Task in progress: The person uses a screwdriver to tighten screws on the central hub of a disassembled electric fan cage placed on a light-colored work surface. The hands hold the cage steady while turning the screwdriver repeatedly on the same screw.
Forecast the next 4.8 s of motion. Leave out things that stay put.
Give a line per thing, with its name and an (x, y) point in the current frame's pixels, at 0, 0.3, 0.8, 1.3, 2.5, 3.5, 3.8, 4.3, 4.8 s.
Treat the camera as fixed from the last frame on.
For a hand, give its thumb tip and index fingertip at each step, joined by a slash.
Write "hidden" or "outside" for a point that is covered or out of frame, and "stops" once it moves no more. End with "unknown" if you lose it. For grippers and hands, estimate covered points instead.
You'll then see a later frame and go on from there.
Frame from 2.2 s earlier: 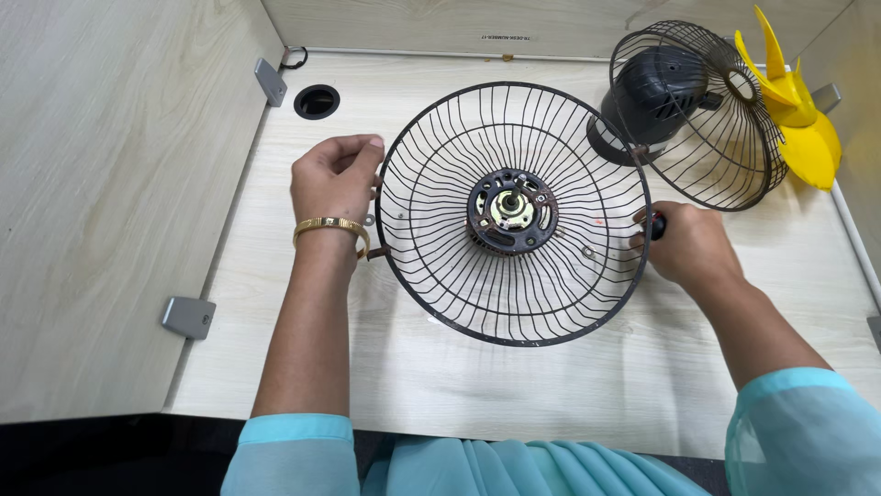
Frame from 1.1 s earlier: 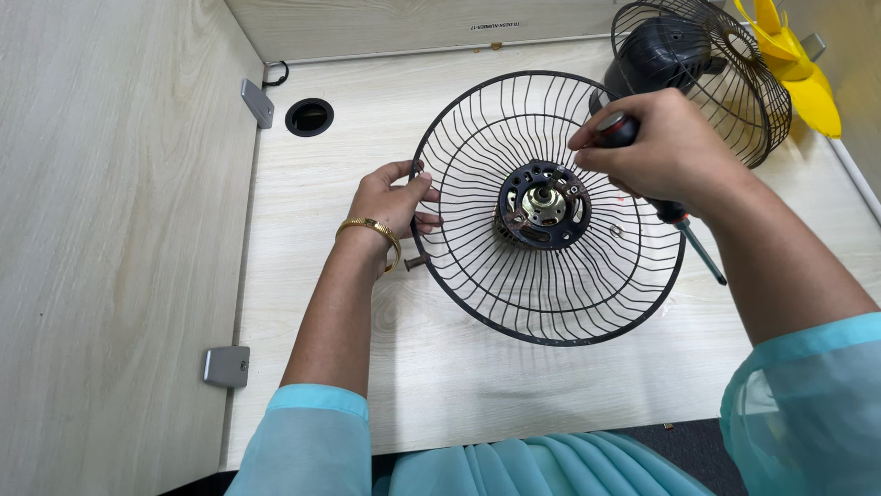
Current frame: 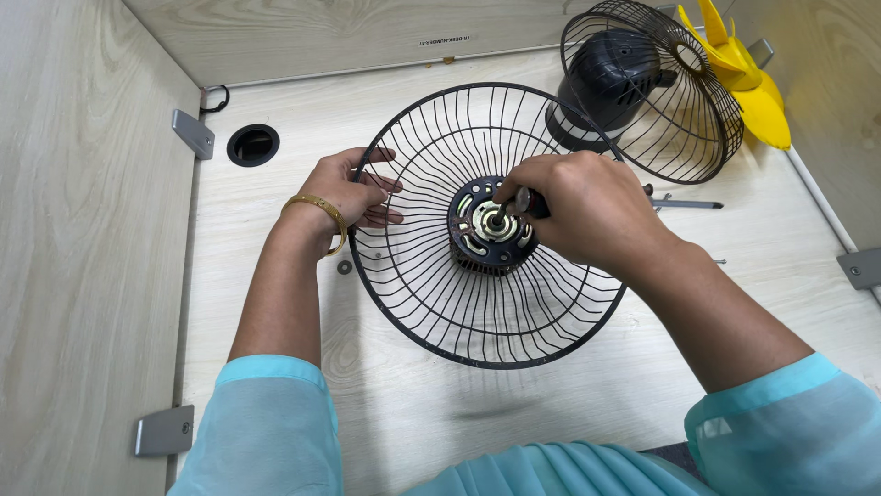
black and red screwdriver: (585, 204) (581, 164) (563, 180) (579, 144) (607, 123) (644, 195) (652, 194) (652, 195) (612, 190)
small metal washer: (344, 267) (344, 267) (344, 267) (344, 267) hidden (452, 242) (455, 234) stops
left hand: (384, 193)/(393, 162) (380, 194)/(391, 158) (395, 183)/(395, 163) (353, 244)/(344, 231) (340, 285)/(316, 295) (452, 237)/(448, 236) (452, 229)/(450, 230) (456, 232)/(447, 233) (500, 141)/(500, 150)
right hand: (528, 212)/(509, 201) (531, 184)/(532, 166) (520, 207)/(518, 181) (528, 172)/(537, 150) (537, 156)/(560, 139) (552, 137)/(562, 121) (557, 147)/(569, 131) (558, 148)/(571, 134) (506, 169)/(531, 137)

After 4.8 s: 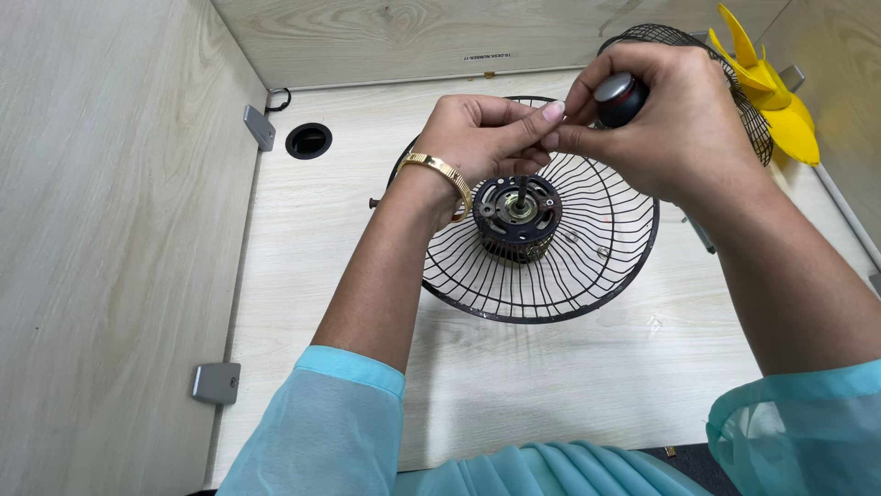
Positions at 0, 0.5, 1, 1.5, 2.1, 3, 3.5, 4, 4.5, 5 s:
black wire fan cage with motor hub: (518, 209) (518, 209) (531, 207) (527, 206) (533, 204) stops
black and red screwdriver: (654, 158) (630, 167) (623, 123) (552, 169) (561, 169) (568, 174) (573, 171) (621, 194) (623, 194) (571, 184)
small metal screw: (562, 118) (527, 125) (566, 138) hidden hidden hidden hidden hidden hidden hidden
left hand: (553, 111)/(550, 123) (526, 109)/(526, 129) (410, 170)/(405, 191) (413, 161)/(426, 181) (423, 166)/(432, 185) (411, 168)/(430, 189) (410, 161)/(433, 182) (406, 150)/(431, 171) (397, 128)/(427, 157) (461, 203)/(480, 187)
right hand: (555, 137)/(581, 109) (536, 139)/(552, 124) (567, 145)/(580, 133) (530, 197)/(540, 182) (535, 194)/(547, 184) (543, 198)/(550, 184) (547, 194)/(552, 178) (551, 198)/(549, 188) (549, 203)/(543, 190) (551, 209)/(558, 196)

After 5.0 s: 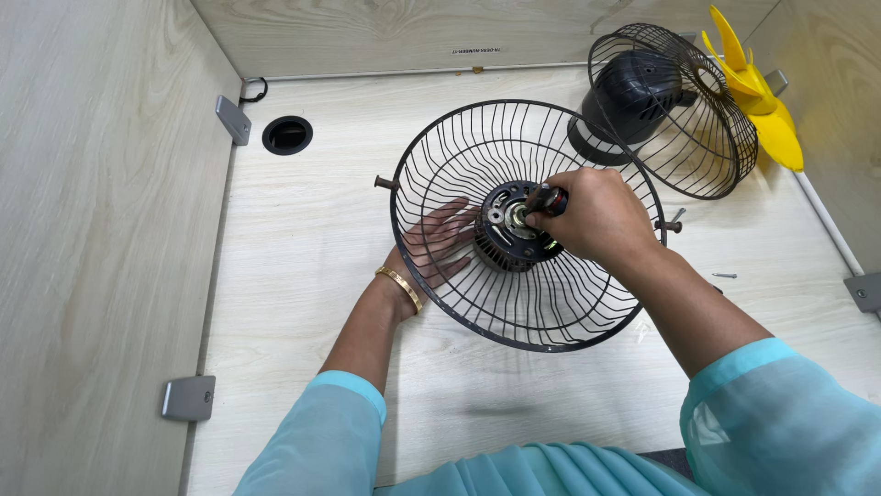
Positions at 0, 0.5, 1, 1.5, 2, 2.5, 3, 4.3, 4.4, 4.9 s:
black and red screwdriver: (555, 203) (559, 211) (552, 216) (547, 209) (551, 205) (644, 179) (529, 201) (582, 232) (590, 237) (581, 230)
small metal screw: hidden hidden hidden hidden hidden (546, 121) (499, 234) (497, 237) (499, 237) (494, 243)
left hand: (443, 218)/(462, 202) (423, 220)/(460, 218) (403, 220)/(419, 215) (407, 235)/(426, 227) stops
right hand: (535, 228)/(542, 213) (521, 243)/(534, 226) (533, 236)/(535, 224) (528, 231)/(530, 219) (542, 229)/(540, 210) (556, 136)/(562, 122) (510, 238)/(512, 227) (498, 245)/(508, 230) (508, 246)/(514, 238) (505, 248)/(506, 239)

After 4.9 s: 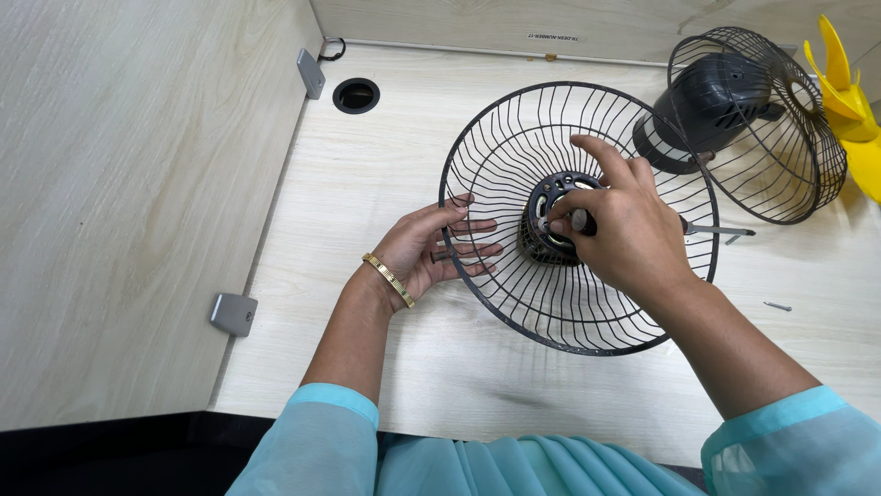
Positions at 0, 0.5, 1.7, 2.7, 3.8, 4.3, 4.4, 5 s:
black and red screwdriver: (640, 225) (630, 223) (725, 82) (609, 123) (588, 115) (587, 127) (594, 120) (615, 127)
right hand: (557, 232)/(559, 223) (543, 229)/(559, 215) outside (599, 67)/(626, 12) (588, 111)/(577, 29) (571, 114)/(601, 35) (606, 98)/(603, 21) (649, 101)/(630, 27)

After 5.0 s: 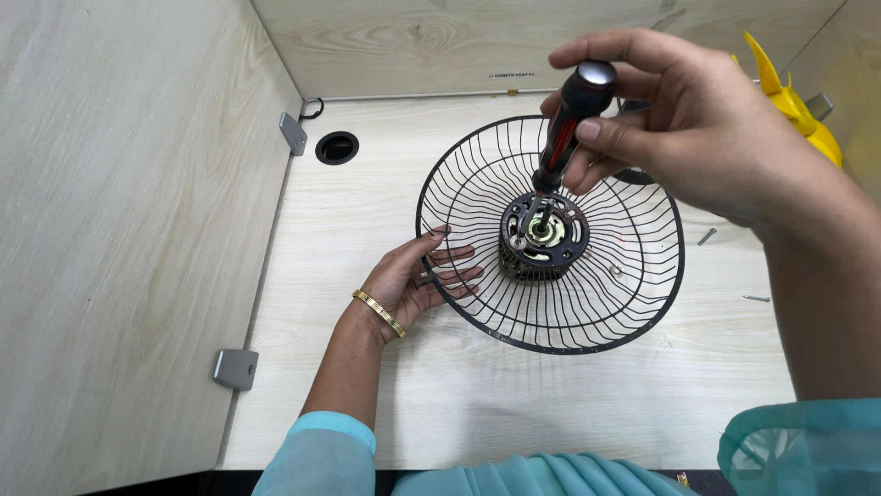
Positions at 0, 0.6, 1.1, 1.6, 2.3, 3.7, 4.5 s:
black and red screwdriver: (559, 149) (542, 150) (552, 141) (547, 147) stops
right hand: (583, 124)/(558, 63) (551, 132)/(531, 69) (559, 129)/(552, 53) (547, 127)/(553, 48) (546, 132)/(529, 64) (534, 127)/(561, 61) (541, 125)/(544, 66)

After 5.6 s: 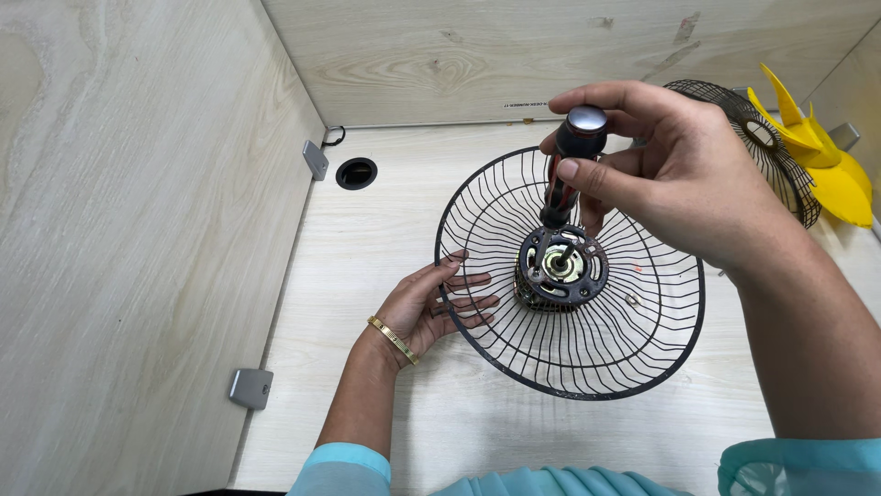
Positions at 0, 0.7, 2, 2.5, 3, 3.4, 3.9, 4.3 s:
right hand: (569, 170)/(561, 110) (582, 173)/(610, 130) (599, 165)/(602, 106) (575, 171)/(601, 118) (568, 179)/(595, 117) (577, 170)/(593, 129) (564, 177)/(568, 131) (566, 185)/(576, 137)

